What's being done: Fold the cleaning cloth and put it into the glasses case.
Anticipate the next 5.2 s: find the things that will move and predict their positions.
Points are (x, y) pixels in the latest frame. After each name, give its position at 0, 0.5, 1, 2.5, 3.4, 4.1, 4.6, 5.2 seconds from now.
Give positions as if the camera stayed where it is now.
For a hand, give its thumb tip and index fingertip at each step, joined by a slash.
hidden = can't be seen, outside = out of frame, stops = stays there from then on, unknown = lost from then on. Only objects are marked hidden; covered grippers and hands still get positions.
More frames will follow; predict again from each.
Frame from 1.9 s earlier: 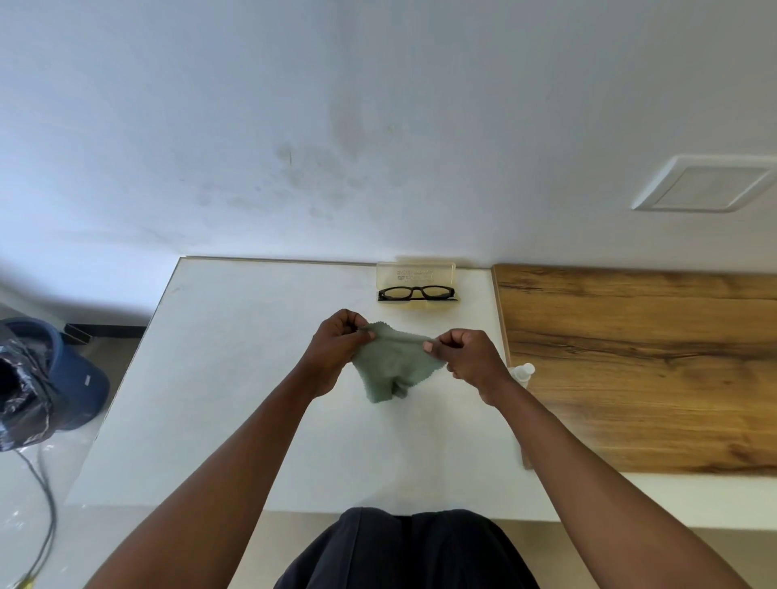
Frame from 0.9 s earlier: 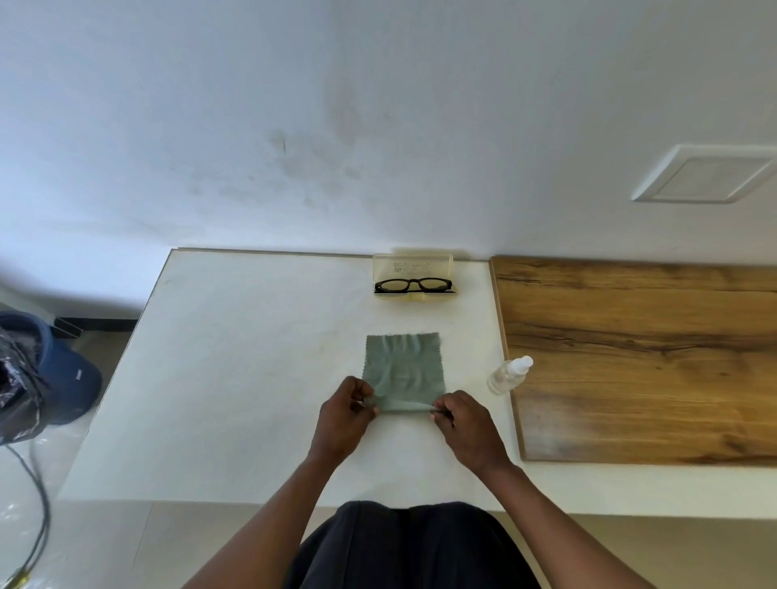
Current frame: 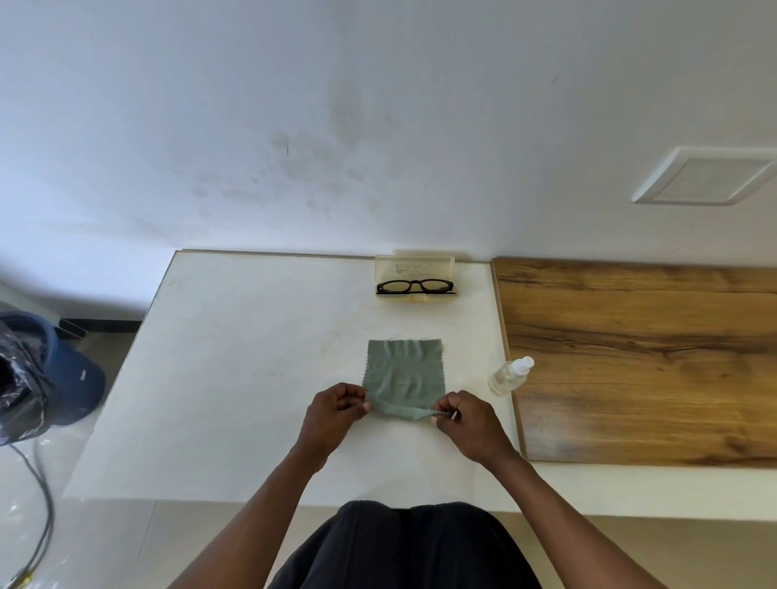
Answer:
left hand: (368, 406)/(367, 399) (373, 421)/(373, 414) (364, 440)/(370, 442) (365, 348)/(364, 339) (365, 348)/(351, 342) (374, 375)/(371, 358) (367, 393)/(369, 386) (353, 387)/(372, 398)
right hand: (434, 418)/(433, 414) (442, 420)/(439, 415) (446, 427)/(441, 421) (443, 346)/(438, 342) (440, 341)/(451, 339) (441, 381)/(440, 368) (442, 399)/(435, 384) (453, 392)/(439, 392)

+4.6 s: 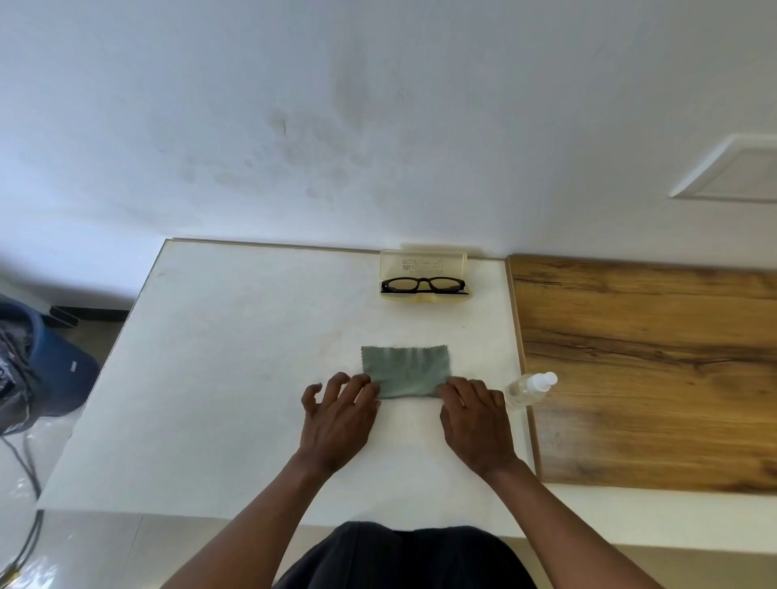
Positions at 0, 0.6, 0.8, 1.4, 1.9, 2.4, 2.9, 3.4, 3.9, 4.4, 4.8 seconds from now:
left hand: (369, 402)/(371, 394) (354, 395)/(375, 407) (350, 398)/(373, 404) (370, 370)/(376, 370) (367, 365)/(366, 364) (362, 371)/(362, 362) (350, 385)/(373, 389) (365, 365)/(375, 365) (367, 350)/(366, 349) (368, 348)/(360, 349) (377, 352)/(356, 350)
right hand: (450, 409)/(443, 393) (463, 403)/(447, 402) (454, 402)/(444, 401) (449, 381)/(442, 375) (442, 373)/(447, 368) (445, 374)/(448, 375) (449, 400)/(436, 391) (444, 383)/(439, 380) (447, 360)/(446, 353) (447, 359)/(445, 357) (450, 363)/(451, 353)

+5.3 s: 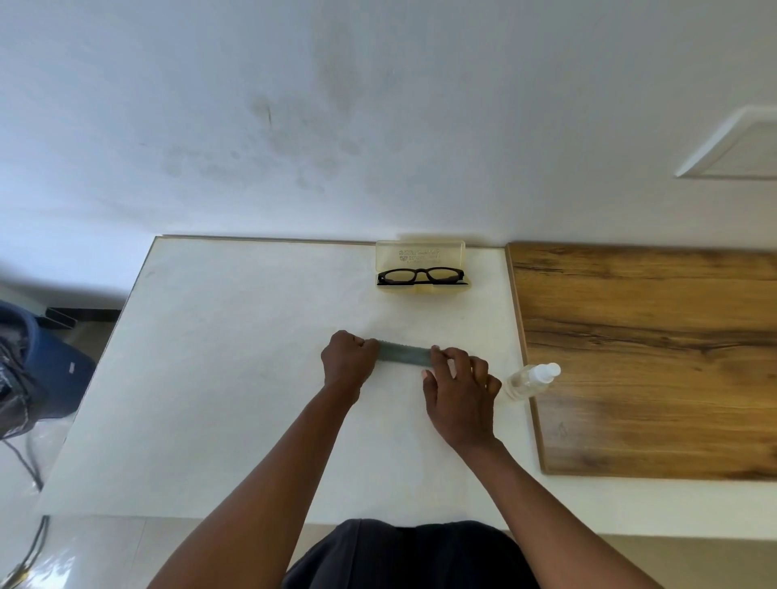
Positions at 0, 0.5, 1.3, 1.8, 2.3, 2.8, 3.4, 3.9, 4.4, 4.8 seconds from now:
green cleaning cloth: (404, 353) (404, 358) (423, 351) (417, 355) (422, 356) (429, 357) (409, 350) (404, 345) (410, 333) (416, 274)
left hand: (367, 347)/(364, 355) (368, 350)/(346, 341) (419, 352)/(414, 327) (377, 353)/(373, 340) (406, 350)/(400, 361) (418, 350)/(404, 359) (399, 350)/(390, 354) (399, 344)/(383, 340) (397, 332)/(395, 321) (400, 271)/(399, 261)
right hand: (425, 383)/(434, 356) (389, 399)/(404, 358) (423, 340)/(422, 344) (434, 352)/(436, 344) (444, 355)/(445, 349) (448, 355)/(455, 353) (439, 355)/(445, 360) (412, 338)/(416, 340) (422, 326)/(426, 319) (428, 270)/(431, 263)

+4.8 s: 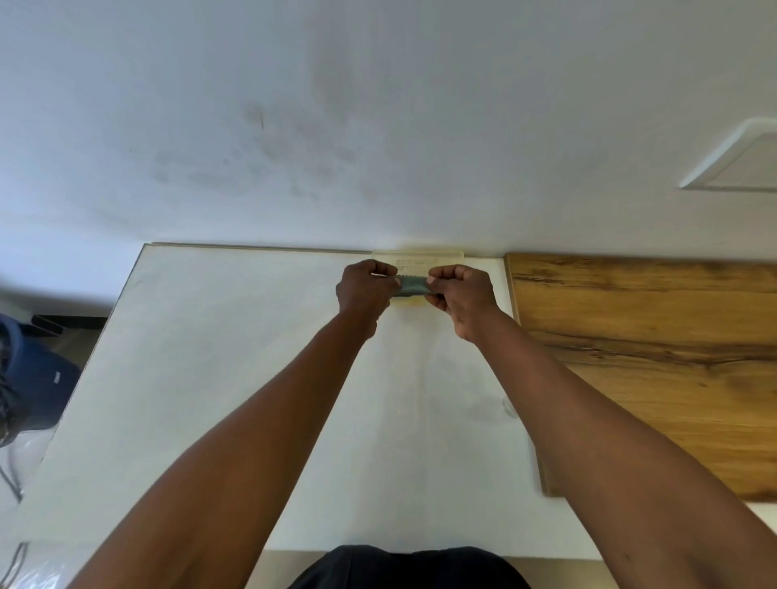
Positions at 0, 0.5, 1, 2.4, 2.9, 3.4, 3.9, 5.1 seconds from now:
translucent yellow glasses case: (416, 274) (416, 274) (416, 274) (412, 292) (411, 300) (409, 297) (410, 294) (416, 311)
left hand: (396, 282)/(396, 272) (402, 272)/(402, 266) (398, 288)/(399, 282) (370, 304)/(372, 296) (369, 312)/(374, 297) (374, 315)/(381, 281) (378, 305)/(385, 275) (381, 315)/(372, 304)
right hand: (425, 281)/(429, 274) (431, 270)/(431, 264) (436, 287)/(434, 283) (457, 276)/(448, 263) (448, 317)/(448, 288) (444, 310)/(435, 278) (446, 305)/(439, 274) (453, 304)/(462, 297)

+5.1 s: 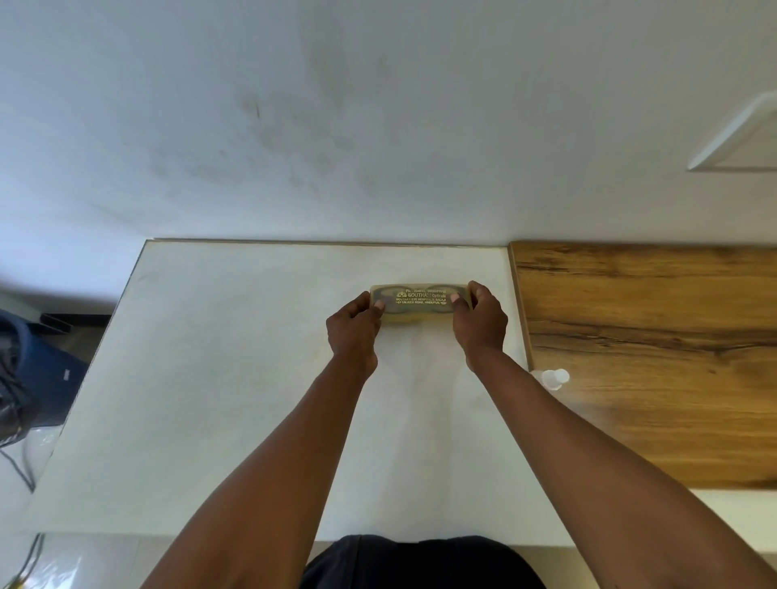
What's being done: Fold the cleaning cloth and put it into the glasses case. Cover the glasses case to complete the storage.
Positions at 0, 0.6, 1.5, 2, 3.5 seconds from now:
translucent yellow glasses case: (419, 301) (408, 354) (403, 367) stops
small clear spray bottle: (549, 380) (549, 380) (549, 380) (549, 380) (493, 353)
left hand: (383, 307)/(374, 296) (370, 359)/(357, 346) (349, 371)/(340, 361) (460, 402)/(466, 401) (468, 357)/(464, 335)
right hand: (456, 295)/(465, 287) (457, 345)/(458, 334) (455, 355)/(463, 337) (497, 409)/(496, 429) (490, 359)/(493, 334)

